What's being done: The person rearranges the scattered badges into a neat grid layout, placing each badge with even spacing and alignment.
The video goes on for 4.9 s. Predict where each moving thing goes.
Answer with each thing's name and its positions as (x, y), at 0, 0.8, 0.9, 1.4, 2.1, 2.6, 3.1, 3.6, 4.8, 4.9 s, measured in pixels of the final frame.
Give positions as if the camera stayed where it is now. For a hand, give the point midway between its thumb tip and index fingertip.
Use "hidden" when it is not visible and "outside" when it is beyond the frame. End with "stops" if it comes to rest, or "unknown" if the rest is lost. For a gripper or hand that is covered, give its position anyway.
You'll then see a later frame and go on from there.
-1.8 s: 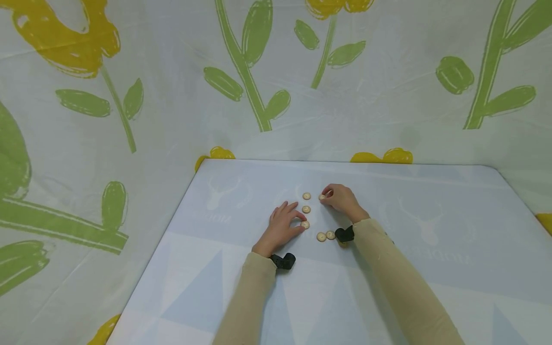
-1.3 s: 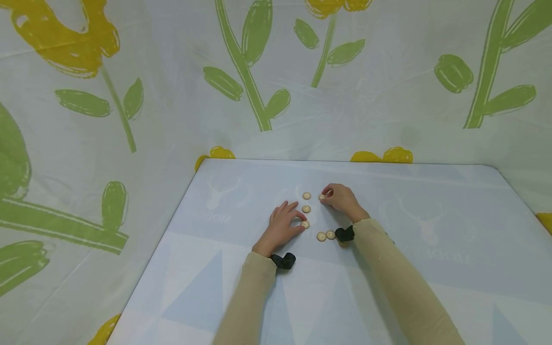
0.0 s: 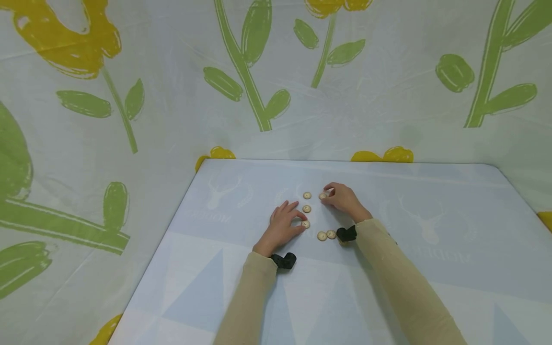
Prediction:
right hand: (322, 196) (325, 202) (326, 204) (332, 211) (324, 222) (320, 233) (321, 239) (323, 239) (322, 234) (322, 233)

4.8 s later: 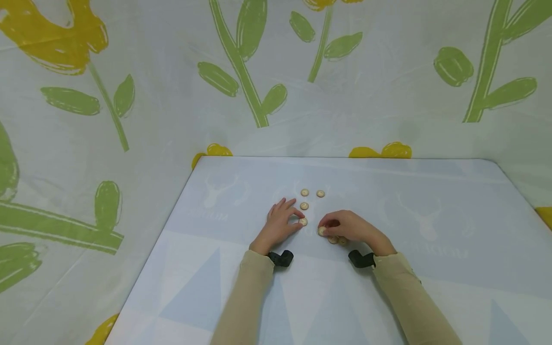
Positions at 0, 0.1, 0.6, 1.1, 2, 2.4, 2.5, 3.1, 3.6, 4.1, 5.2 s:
round cream badge: (322, 231) (322, 229) (324, 222) (325, 217) (325, 211) (324, 209) stops
right hand: (319, 232) (319, 231) (322, 223) (323, 218) (324, 211) (323, 209) stops

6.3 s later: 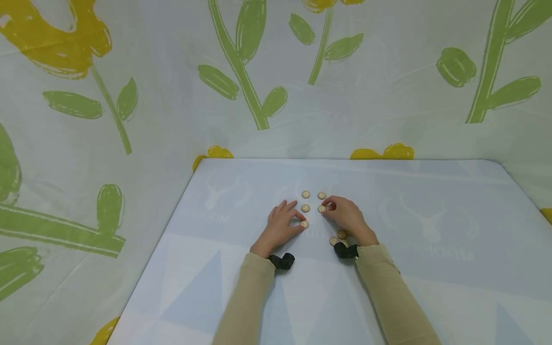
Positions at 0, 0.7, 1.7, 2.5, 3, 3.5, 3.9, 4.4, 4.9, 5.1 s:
right hand: (321, 211) (321, 211) (322, 211) (322, 211) (322, 209) (323, 202) (323, 212) (336, 221) (344, 222) (345, 225)

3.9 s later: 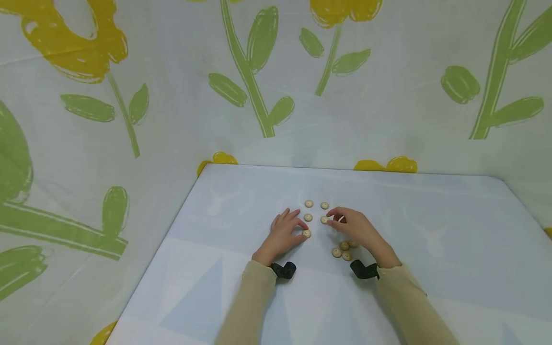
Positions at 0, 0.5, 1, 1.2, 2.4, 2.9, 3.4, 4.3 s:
round cream badge: (353, 243) (353, 243) (353, 243) (353, 243) (353, 245) (353, 245) (353, 241) (345, 235)
right hand: (326, 221) (339, 230) (347, 232) (348, 235) (351, 248) (351, 248) (350, 243) (343, 237)

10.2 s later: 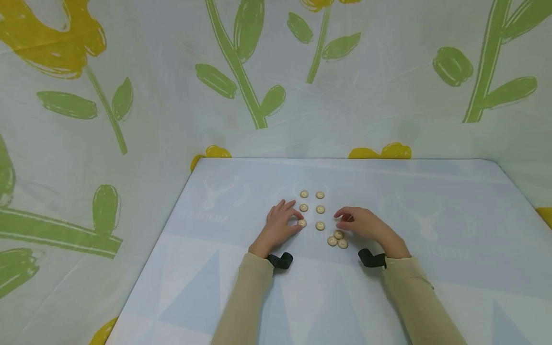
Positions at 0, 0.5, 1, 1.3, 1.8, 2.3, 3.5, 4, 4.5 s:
round cream badge: (338, 234) (338, 234) (339, 234) (339, 234) (339, 232) (340, 225) (342, 211) (342, 207) (342, 201)
right hand: (335, 223) (338, 232) (339, 235) (339, 235) (338, 234) (338, 227) (341, 213) (341, 206) (340, 202)

